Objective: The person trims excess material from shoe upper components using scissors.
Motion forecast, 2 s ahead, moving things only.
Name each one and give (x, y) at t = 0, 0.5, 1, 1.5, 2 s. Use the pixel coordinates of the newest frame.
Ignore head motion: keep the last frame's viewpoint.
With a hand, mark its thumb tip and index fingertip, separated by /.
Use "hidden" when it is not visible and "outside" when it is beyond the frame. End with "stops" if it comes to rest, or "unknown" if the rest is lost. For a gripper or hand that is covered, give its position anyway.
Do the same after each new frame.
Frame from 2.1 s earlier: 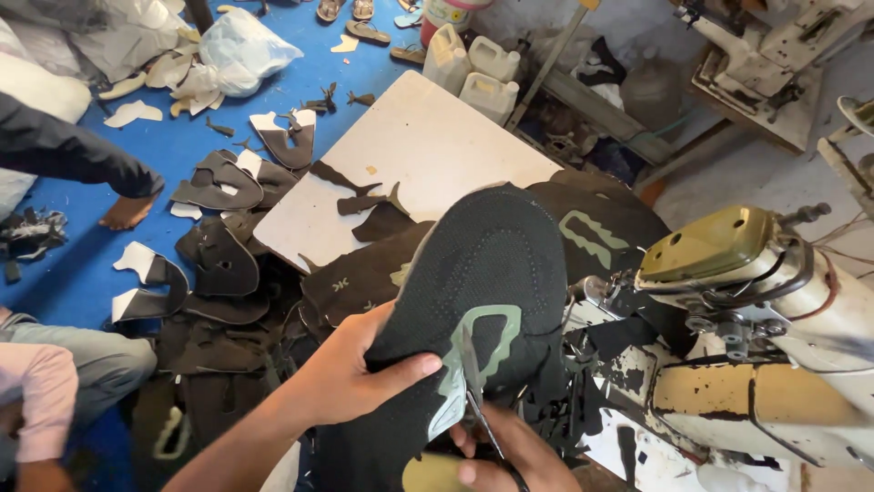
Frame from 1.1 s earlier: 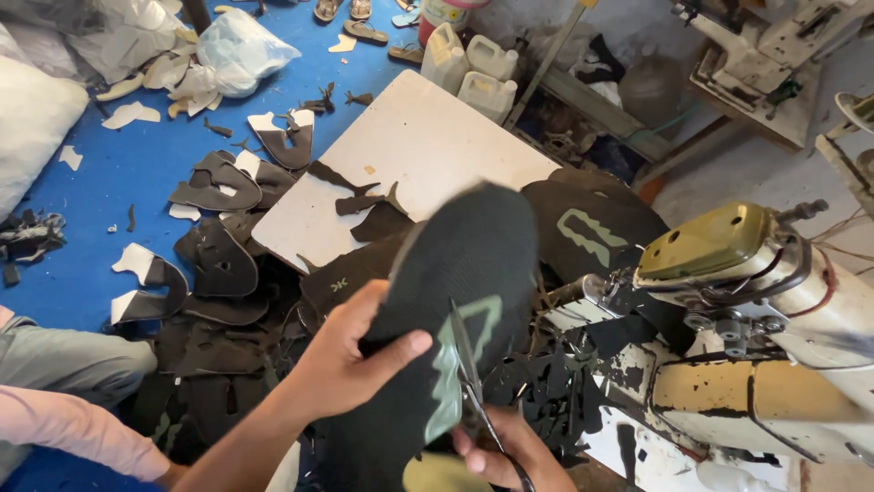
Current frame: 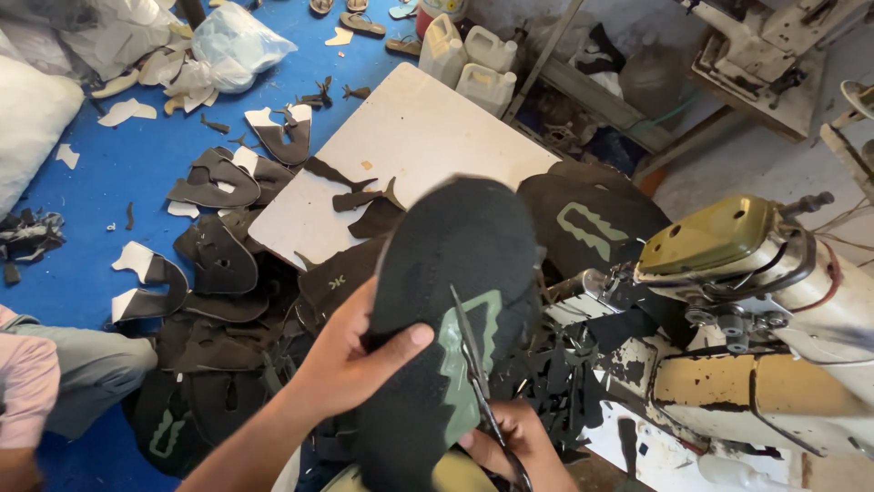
metal scissors with black handles: (478, 380) (469, 381) (470, 373) (482, 350) (488, 318)
black shoe upper with green trim: (444, 325) (439, 327) (439, 342) (455, 332) (468, 322)
left hand: (422, 331)/(428, 275) (414, 321)/(410, 299) (433, 335)/(433, 307) (416, 318)/(414, 267) (429, 312)/(431, 257)
right hand: (463, 433)/(457, 439) (468, 452)/(454, 410) (471, 436)/(457, 387) (502, 418)/(468, 366) (527, 375)/(495, 347)

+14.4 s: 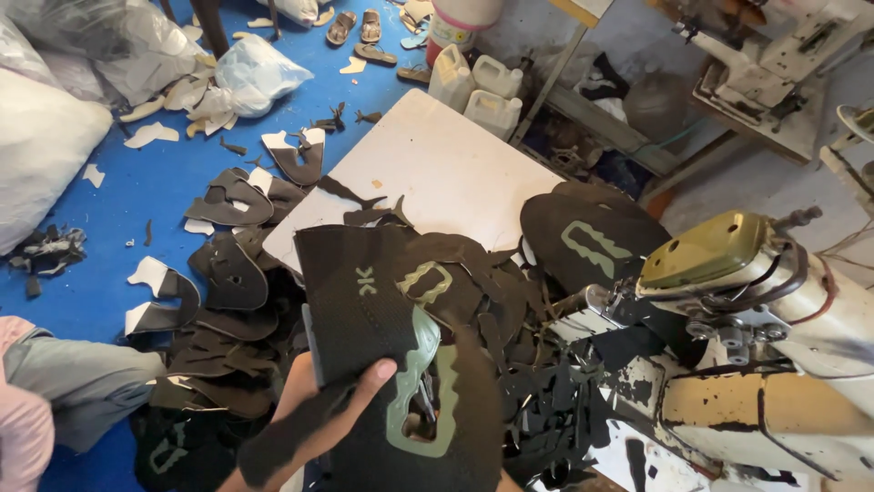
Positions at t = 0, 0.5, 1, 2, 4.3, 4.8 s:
metal scissors with black handles: hidden hidden (410, 438) (506, 396) (459, 359) (461, 366)
black shoe upper with green trim: (396, 369) (393, 359) (217, 327) (169, 269) stops
black shoe upper with green trim: (437, 280) (437, 280) (437, 280) (441, 283) (410, 254) (415, 258)
left hand: (387, 367)/(378, 368) (381, 356)/(376, 349) (190, 333)/(169, 313) (405, 272)/(388, 242) (398, 319)/(398, 305) (410, 328)/(410, 317)

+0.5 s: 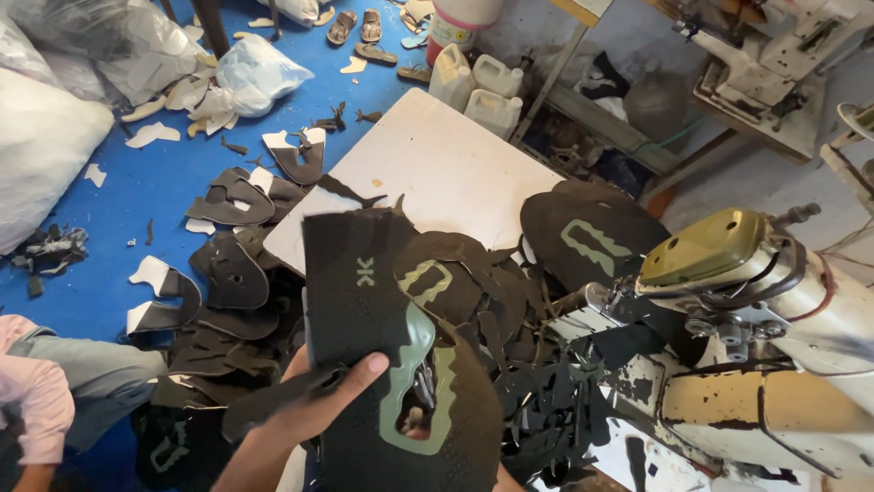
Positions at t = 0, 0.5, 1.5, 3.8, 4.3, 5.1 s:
metal scissors with black handles: hidden (410, 441) (506, 399) (460, 362) (462, 369) (465, 379)
black shoe upper with green trim: (393, 362) (218, 330) (170, 273) stops
black shoe upper with green trim: (437, 277) (437, 277) (440, 286) (409, 256) (413, 261) (407, 267)
left hand: (381, 358)/(376, 352) (191, 336)/(170, 316) (405, 275)/(389, 245) (398, 322)/(398, 308) (410, 331)/(410, 319) (388, 325)/(392, 307)

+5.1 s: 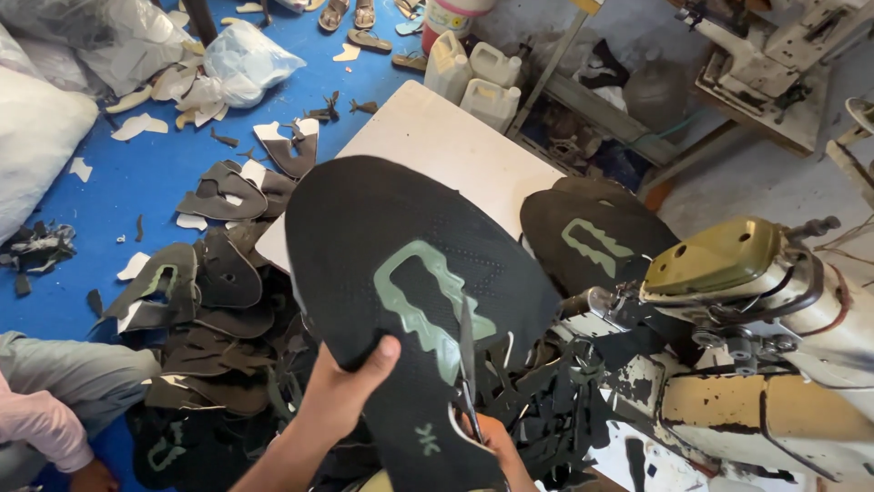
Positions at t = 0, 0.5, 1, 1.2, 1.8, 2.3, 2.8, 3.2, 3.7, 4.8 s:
metal scissors with black handles: (468, 390) (461, 406) (454, 400) (459, 408) (454, 408) (469, 401) (457, 402) (461, 399) (472, 381) (489, 357)
black shoe upper with green trim: (417, 301) (424, 308) (417, 315) (431, 326) (430, 342) (439, 325) (424, 337) (429, 344) (435, 337) (465, 342)
left hand: (391, 342)/(395, 321) (385, 335)/(390, 314) (387, 342)/(391, 322) (398, 354)/(406, 334) (407, 353)/(412, 314) (409, 344)/(405, 309) (397, 336)/(403, 299) (412, 353)/(420, 310) (418, 352)/(421, 312) (437, 346)/(440, 296)
right hand: (469, 430)/(448, 426) (448, 463)/(458, 465) (442, 458)/(466, 467) (440, 459)/(453, 460) (438, 465)/(443, 457) (449, 447)/(445, 447) (447, 455)/(464, 465) (451, 460)/(444, 421) (466, 448)/(465, 399) (490, 423)/(470, 377)

